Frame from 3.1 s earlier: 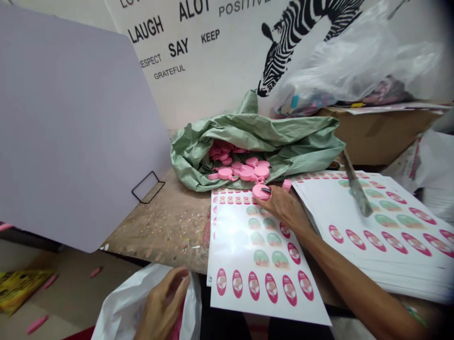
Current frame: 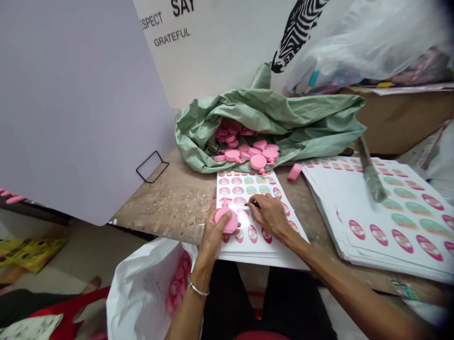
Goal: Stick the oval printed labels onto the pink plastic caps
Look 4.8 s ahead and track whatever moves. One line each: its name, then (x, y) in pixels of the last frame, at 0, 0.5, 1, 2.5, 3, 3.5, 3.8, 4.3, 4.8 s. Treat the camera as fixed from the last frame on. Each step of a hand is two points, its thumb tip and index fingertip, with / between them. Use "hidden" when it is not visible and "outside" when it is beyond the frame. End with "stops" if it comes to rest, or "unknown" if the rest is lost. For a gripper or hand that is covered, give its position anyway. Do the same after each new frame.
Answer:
pink plastic cap: (258, 161) (258, 161) (258, 161) (258, 161) (258, 161) (258, 161) (235, 231) (217, 224) (218, 223)
small black tweezers: (253, 204) (257, 212) (260, 204) (256, 217) (247, 205) (262, 173) (261, 219) (239, 209) (240, 212)
pink oval printed label: hidden (241, 202) (241, 205) (230, 220) (232, 221) hidden hidden hidden hidden
left hand: (233, 210)/(228, 209) (237, 213)/(234, 212) (235, 214)/(233, 212) (210, 205)/(232, 206) unknown
right hand: (249, 203)/(250, 204) (254, 210)/(255, 213) (248, 203)/(256, 207) (241, 217)/(238, 214) (234, 217)/(243, 194) (263, 175)/(264, 175) (255, 224)/(256, 229) (237, 209)/(238, 210) (235, 211)/(239, 212)

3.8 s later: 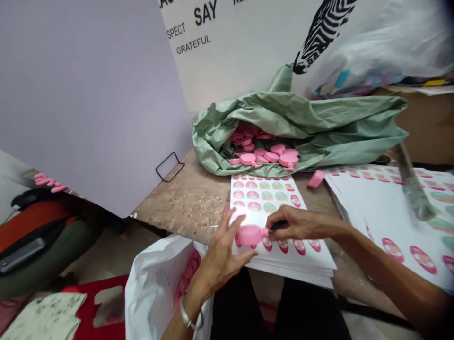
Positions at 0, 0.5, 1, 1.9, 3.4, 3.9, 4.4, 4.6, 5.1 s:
pink plastic cap: (250, 235) (230, 227) (232, 226) (234, 228) (230, 228) (220, 245) hidden hidden hidden
pink plastic cap: (316, 178) (316, 178) (316, 178) (316, 178) (316, 178) (316, 178) (312, 178) (282, 208) (244, 221)
small black tweezers: (278, 226) (254, 213) (255, 216) (260, 219) (257, 219) (301, 193) (332, 179) (308, 215) (280, 205)
pink oval printed label: hidden hidden hidden (235, 220) (233, 223) (212, 244) hidden hidden hidden
left hand: (250, 250)/(244, 220) (232, 214)/(234, 214) (233, 215)/(235, 213) (218, 212)/(235, 209) (234, 214)/(236, 210) (222, 236)/(214, 231) unknown
right hand: (271, 231)/(272, 235) (251, 213)/(253, 214) (249, 215)/(254, 216) (245, 219)/(242, 216) (246, 219)/(245, 214) (283, 196)/(293, 185) (318, 178)/(327, 192) (291, 213)/(302, 231) (276, 203)/(276, 205)

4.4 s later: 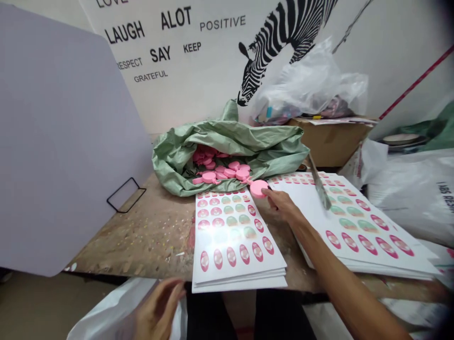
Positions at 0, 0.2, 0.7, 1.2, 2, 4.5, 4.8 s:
pink plastic cap: (259, 189) (238, 221) (208, 242) (211, 234) (208, 234) hidden hidden
pink plastic cap: hidden hidden (241, 176) (241, 176) (241, 176) (242, 170) (209, 250)
small black tweezers: (270, 189) (255, 224) (238, 218) (230, 219) (235, 209) (241, 178) (223, 217)
right hand: (260, 190)/(269, 200) (242, 225)/(254, 239) (234, 216)/(235, 219) (229, 219)/(230, 221) (224, 209)/(230, 214) (241, 180)/(242, 182) (217, 222)/(230, 231)

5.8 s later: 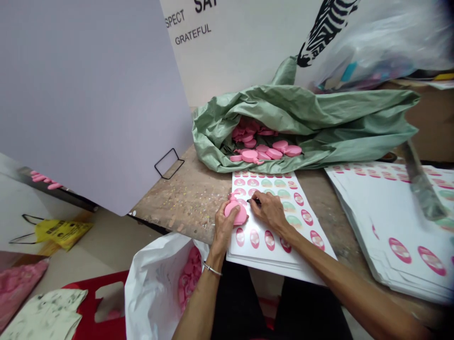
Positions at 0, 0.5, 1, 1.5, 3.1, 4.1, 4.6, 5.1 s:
pink plastic cap: (236, 212) (236, 213) (236, 213) (234, 216) (243, 219) hidden hidden hidden
pink plastic cap: hidden hidden hidden hidden hidden hidden (241, 217) (246, 199)
small black tweezers: (255, 200) (254, 200) (253, 200) (261, 182) (266, 212) (271, 194) (273, 187) (268, 190)
pink oval printed label: hidden hidden hidden (244, 182) (243, 215) hidden hidden hidden
left hand: (239, 206)/(234, 202) (240, 207)/(235, 201) (240, 207)/(235, 201) (239, 208)/(234, 202) (224, 200)/(240, 199) unknown
right hand: (253, 200)/(253, 202) (253, 200)/(253, 202) (249, 201)/(252, 202) (250, 182)/(256, 189) (252, 213)/(249, 208) (262, 164)/(260, 160) (263, 192)/(262, 196) (266, 189)/(267, 192)

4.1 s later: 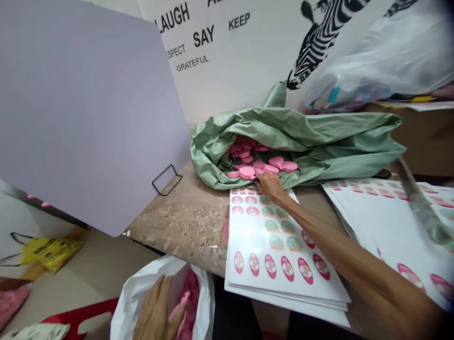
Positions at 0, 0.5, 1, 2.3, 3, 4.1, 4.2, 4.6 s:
pink plastic cap: hidden (239, 240) (244, 220) (241, 226) (242, 224) hidden hidden hidden
small black tweezers: (269, 215) (271, 207) (267, 209) (268, 225) (268, 225) (246, 174) (248, 173) (255, 219)
right hand: (259, 182)/(258, 177) (261, 213)/(260, 217) (264, 208)/(266, 211) (251, 225)/(250, 219) (252, 224)/(250, 218) (247, 173)/(248, 174) (250, 172)/(250, 173) (251, 214)/(249, 214)

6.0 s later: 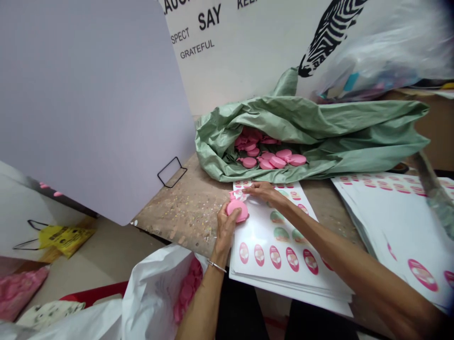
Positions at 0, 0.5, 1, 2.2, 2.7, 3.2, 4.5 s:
pink plastic cap: (237, 211) (243, 215) (242, 217) (243, 218) (206, 264) hidden hidden
pink plastic cap: hidden hidden hidden hidden hidden (271, 162) (245, 212)
small black tweezers: (250, 190) (266, 207) (267, 211) (265, 208) (283, 169) (282, 170) (269, 190)
pink oval printed label: (239, 194) (242, 212) (242, 215) (242, 216) (205, 263) hidden hidden
left hand: (242, 208)/(238, 203) (229, 204)/(246, 206) (226, 206)/(247, 208) (248, 213)/(246, 209) (216, 258)/(215, 249) unknown
right hand: (242, 188)/(253, 194) (250, 208)/(248, 207) (251, 212)/(248, 208) (256, 207)/(257, 200) (267, 177)/(274, 167) (280, 171)/(282, 169) (267, 189)/(266, 190)

